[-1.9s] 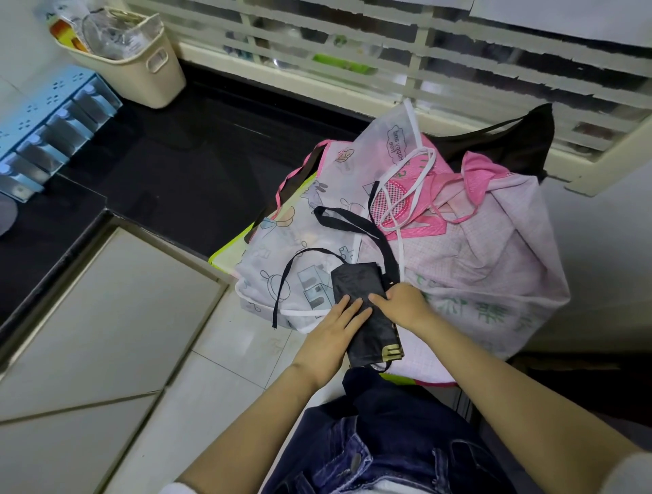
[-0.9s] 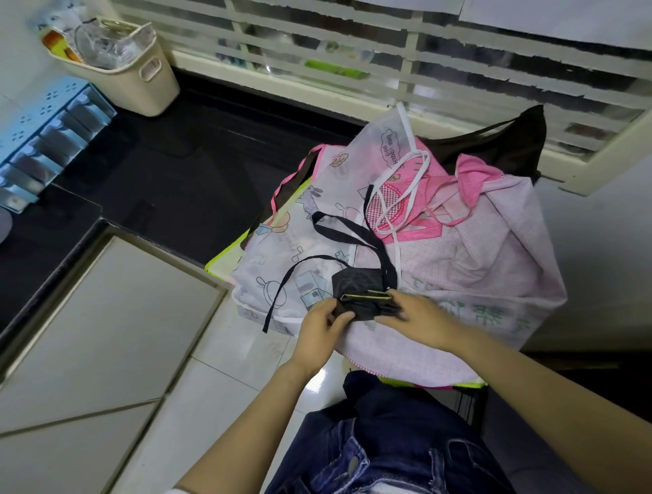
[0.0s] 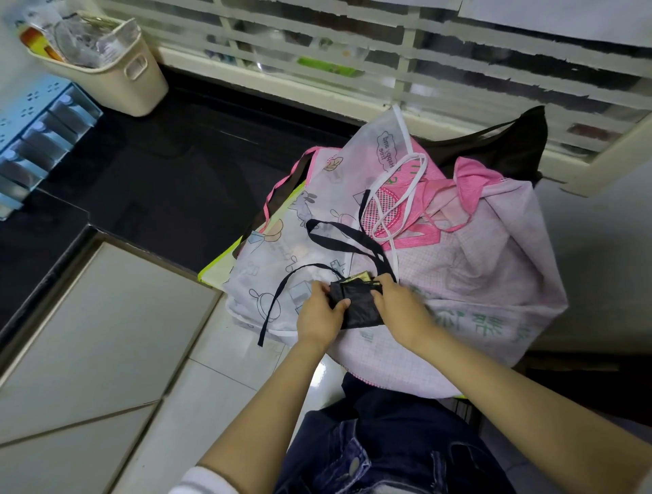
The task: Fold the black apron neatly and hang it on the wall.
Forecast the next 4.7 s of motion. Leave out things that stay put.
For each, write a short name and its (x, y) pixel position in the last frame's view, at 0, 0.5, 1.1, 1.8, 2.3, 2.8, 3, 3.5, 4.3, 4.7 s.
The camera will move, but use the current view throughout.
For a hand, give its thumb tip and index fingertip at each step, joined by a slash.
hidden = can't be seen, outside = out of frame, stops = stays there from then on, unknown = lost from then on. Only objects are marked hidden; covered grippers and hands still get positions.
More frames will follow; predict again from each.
black apron with gold print: (358, 301) (359, 301) (361, 300) (361, 304) (367, 306) (367, 307) (368, 306) (368, 310) (370, 290) (362, 293)
left hand: (347, 296)/(331, 292) (346, 295)/(330, 290) (346, 293)/(329, 289) (351, 300)/(332, 299) (355, 300)/(337, 301) (347, 295)/(337, 295) (347, 296)/(340, 296) (349, 304)/(350, 281) (368, 285)/(357, 265) (356, 280)/(354, 274)
right hand: (373, 288)/(378, 285) (377, 269)/(374, 274) (434, 360)/(428, 379) (376, 311)/(382, 311) (385, 313)/(383, 336) (377, 323)/(375, 331) (373, 319)/(377, 331) (367, 315)/(373, 314) (369, 300)/(370, 295) (358, 303)/(360, 290)

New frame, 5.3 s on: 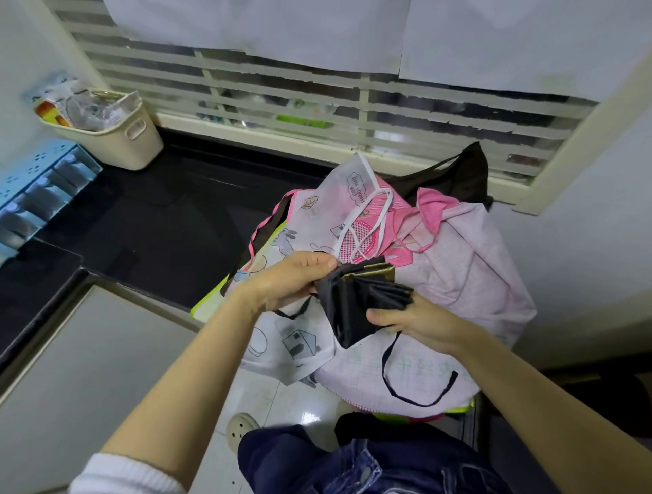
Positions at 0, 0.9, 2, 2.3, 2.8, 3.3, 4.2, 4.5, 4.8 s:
black apron with gold print: (360, 299) (373, 282) (344, 261) (371, 295) (358, 330) (354, 336) stops
left hand: (346, 265)/(351, 279) (359, 271)/(353, 284) (327, 249)/(335, 264) (354, 299)/(357, 301) (323, 368)/(329, 360) (316, 380)/(327, 369) (304, 378)/(315, 377) (322, 341)/(330, 345) (324, 344)/(327, 349)
right hand: (361, 314)/(352, 293) (372, 293)/(373, 282) (382, 286)/(374, 301) (386, 301)/(391, 314) (366, 296)/(380, 305) (343, 320)/(360, 323) (386, 253)/(383, 257) (425, 297)/(455, 268) (377, 284)/(390, 306)

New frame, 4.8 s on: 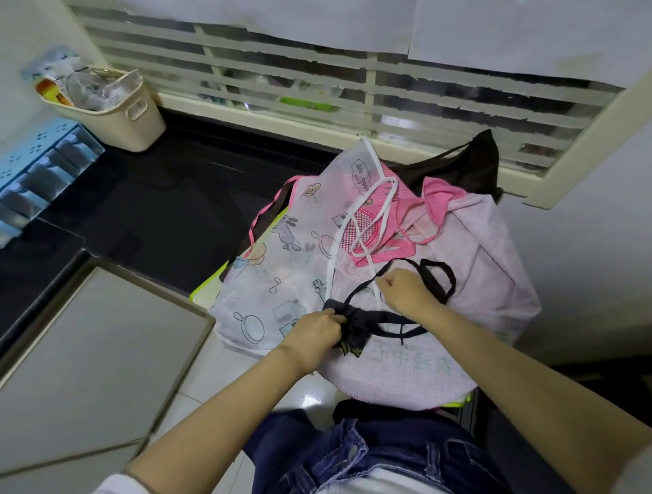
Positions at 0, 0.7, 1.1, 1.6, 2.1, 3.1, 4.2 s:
left hand: (322, 333)/(324, 338) (337, 321)/(339, 329) (336, 318)/(330, 327) (340, 318)/(335, 322) (333, 323)/(334, 313) (310, 372)/(337, 385) (340, 325)/(338, 334)
right hand: (377, 275)/(389, 298) (340, 308)/(346, 320) (343, 317)/(334, 323) (340, 306)/(345, 321) (344, 306)/(336, 307) (346, 312)/(339, 309) (345, 314)/(337, 310)

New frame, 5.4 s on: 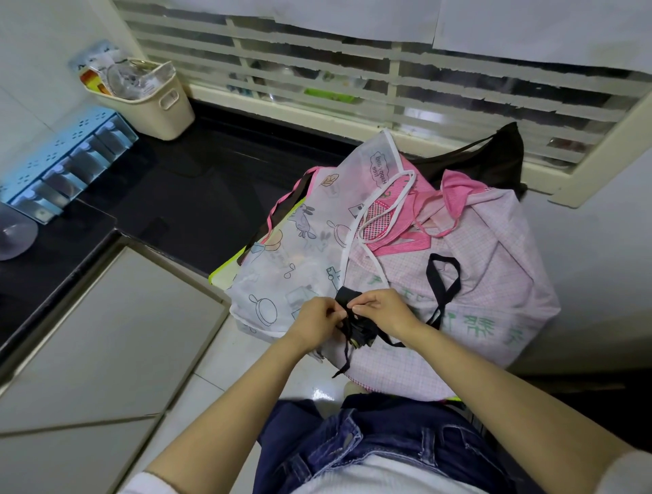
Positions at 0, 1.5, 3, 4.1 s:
black apron with gold print: (358, 322) (352, 319) (356, 306) (360, 315)
left hand: (342, 310)/(342, 319) (331, 309)/(336, 322) (326, 310)/(331, 326) (347, 298)/(348, 303)
right hand: (356, 309)/(349, 305) (353, 306)/(348, 303) (380, 283)/(381, 292) (352, 272)/(345, 277)

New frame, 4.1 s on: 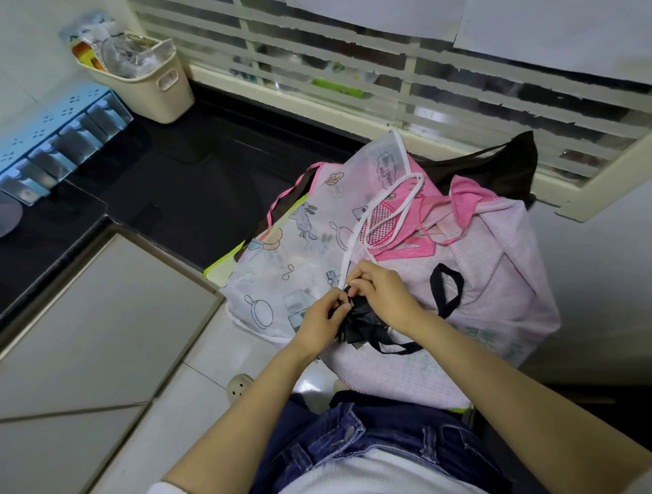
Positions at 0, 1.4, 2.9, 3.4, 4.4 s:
black apron with gold print: (361, 322) (352, 332) (356, 337) (350, 339) (350, 338)
left hand: (347, 303)/(349, 309) (314, 262)/(319, 269) (338, 313)/(340, 317) (334, 311)/(334, 315) (335, 310)/(339, 311)
right hand: (355, 278)/(348, 283) (341, 306)/(338, 310) (340, 306)/(345, 308) (341, 315)/(334, 310) (334, 313)/(337, 310)

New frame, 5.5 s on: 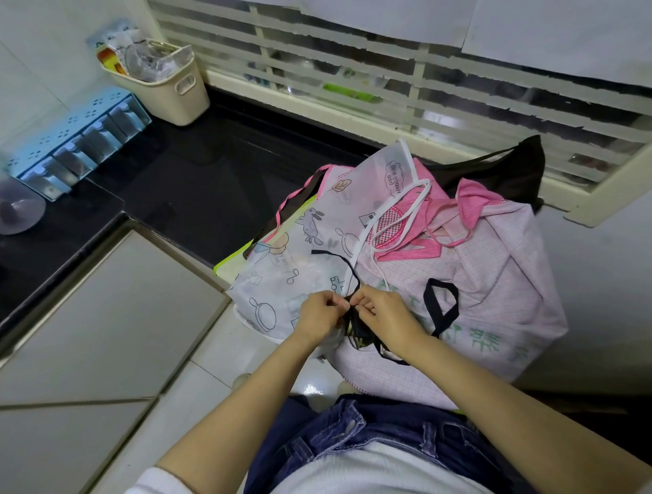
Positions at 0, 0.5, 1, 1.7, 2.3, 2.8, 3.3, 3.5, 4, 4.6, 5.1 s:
black apron with gold print: (359, 326) (362, 314) (363, 303) (365, 308) (368, 315) (370, 315) (368, 316) (366, 322) (327, 322) (584, 124) outside
left hand: (344, 305)/(348, 307) (340, 307)/(344, 313) (340, 297)/(343, 302) (337, 303)/(342, 309) (336, 309)/(340, 314) (338, 301)/(334, 306) (334, 304)/(332, 305) (369, 313)/(368, 280) (361, 194)/(356, 200) outside unknown
right hand: (361, 305)/(350, 302) (380, 298)/(367, 295) (369, 282)/(373, 276) (384, 300)/(396, 304) (386, 303)/(380, 289) (416, 332)/(424, 345) (440, 307)/(433, 310) (429, 275)/(418, 294) (434, 209)/(455, 226) unknown

